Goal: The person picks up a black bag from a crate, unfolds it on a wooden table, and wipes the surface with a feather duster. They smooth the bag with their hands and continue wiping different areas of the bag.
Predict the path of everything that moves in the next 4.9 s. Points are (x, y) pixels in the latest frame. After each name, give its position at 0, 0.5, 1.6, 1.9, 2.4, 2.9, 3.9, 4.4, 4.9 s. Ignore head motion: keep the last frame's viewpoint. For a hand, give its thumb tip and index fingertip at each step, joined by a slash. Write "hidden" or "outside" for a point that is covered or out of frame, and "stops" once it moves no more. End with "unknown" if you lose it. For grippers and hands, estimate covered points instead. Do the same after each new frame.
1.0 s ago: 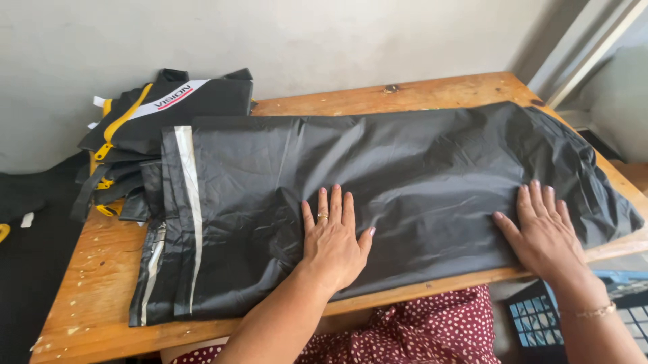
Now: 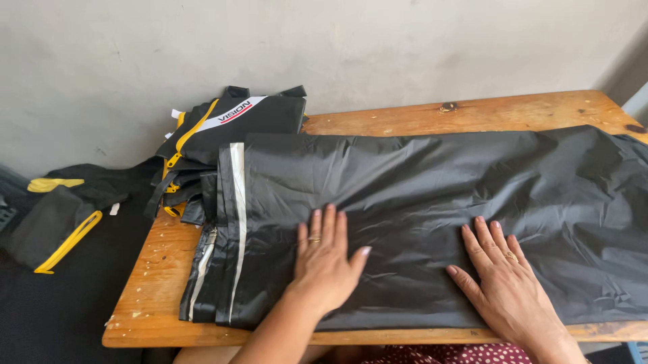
large black waterproof bag with reflective stripes: (440, 226) (435, 223) (430, 221) (430, 225) (426, 226) (420, 225) (419, 232) (424, 232) (427, 228)
left hand: (369, 246)/(343, 211) (484, 281)/(451, 230) (434, 277)/(402, 235) (346, 248)/(304, 224) (403, 276)/(366, 234) (403, 284)/(377, 242) (403, 287)/(377, 240) (402, 288)/(374, 241) (400, 290)/(372, 243)
right hand: (452, 273)/(466, 229) (462, 280)/(463, 230) (454, 282)/(467, 233) (453, 282)/(467, 232) (466, 283)/(465, 232) (389, 244)/(366, 215) (415, 188)/(421, 156) (458, 217)/(457, 181) (400, 310)/(392, 249)

